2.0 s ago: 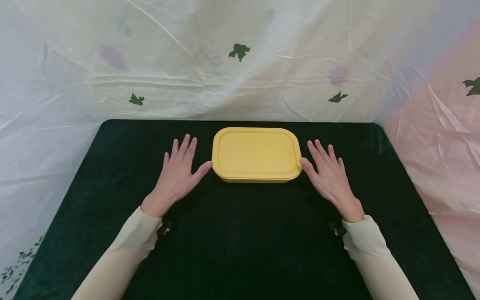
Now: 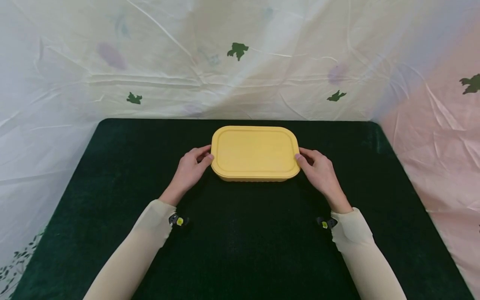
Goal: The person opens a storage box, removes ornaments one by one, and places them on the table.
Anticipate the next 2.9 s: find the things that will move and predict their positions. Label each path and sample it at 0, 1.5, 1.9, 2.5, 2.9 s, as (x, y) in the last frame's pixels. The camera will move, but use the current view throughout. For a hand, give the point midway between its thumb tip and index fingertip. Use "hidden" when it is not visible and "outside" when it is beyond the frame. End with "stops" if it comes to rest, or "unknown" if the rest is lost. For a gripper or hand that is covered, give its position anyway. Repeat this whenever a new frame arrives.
yellow plastic box lid: (255, 152) (254, 149) (251, 147) (237, 154) (222, 158)
left hand: (213, 150) (211, 146) (206, 144) (188, 151) (171, 156)
right hand: (298, 151) (299, 148) (299, 146) (286, 153) (273, 158)

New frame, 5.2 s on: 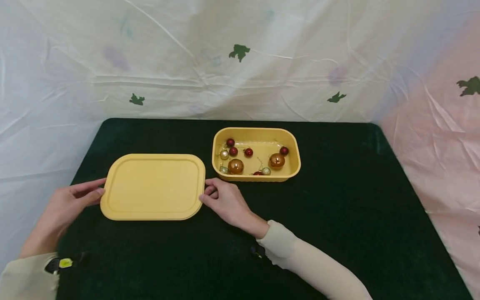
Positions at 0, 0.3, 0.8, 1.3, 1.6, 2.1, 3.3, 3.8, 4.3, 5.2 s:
large copper ball ornament: (235, 167) (235, 167) (235, 167) (235, 167) (235, 167) (235, 167) (235, 167) (235, 167) (235, 166) (250, 155)
left hand: (109, 184) (110, 186) (116, 188) (116, 191) (114, 182) (151, 159) (218, 155) unknown
right hand: (202, 189) (201, 191) (202, 193) (201, 196) (204, 191) (216, 191) (236, 158) (232, 160) (232, 164) (249, 153)

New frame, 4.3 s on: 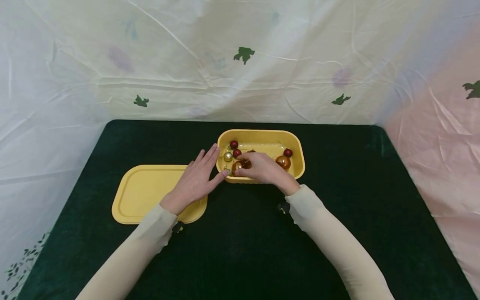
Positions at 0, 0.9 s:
large copper ball ornament: (239, 168) (254, 158)
right hand: (236, 166) (254, 156)

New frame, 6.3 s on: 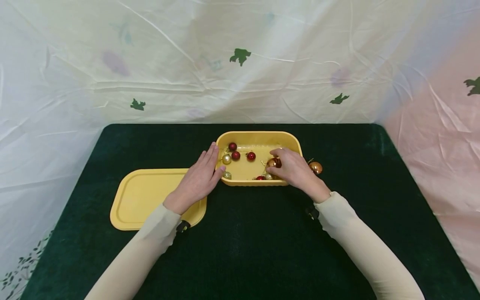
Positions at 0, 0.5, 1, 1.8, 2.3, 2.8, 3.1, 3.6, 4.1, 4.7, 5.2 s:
large copper ball ornament: (274, 165) (274, 162) (280, 159) (303, 156) (319, 156) (334, 159) (338, 160) (336, 163) (335, 168) stops
right hand: (269, 161) (271, 161) (279, 157) (303, 155) (321, 154) (334, 155) (339, 158) (337, 160) (334, 163) (336, 159) (312, 156)

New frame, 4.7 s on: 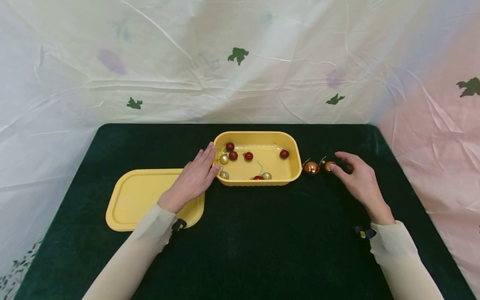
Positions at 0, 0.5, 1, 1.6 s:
right hand: (332, 159) (309, 155) (283, 159) (267, 165)

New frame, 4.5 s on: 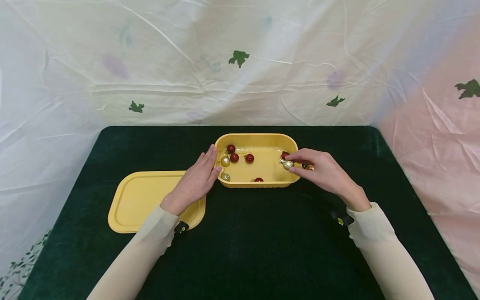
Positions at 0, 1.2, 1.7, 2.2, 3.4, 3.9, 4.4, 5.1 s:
small pale gold ball ornament: (288, 165) (341, 163) (349, 166) (349, 168) (348, 173) stops
right hand: (288, 165) (341, 163) (350, 164) (350, 166) (345, 171) (350, 166) (333, 159) (274, 168)

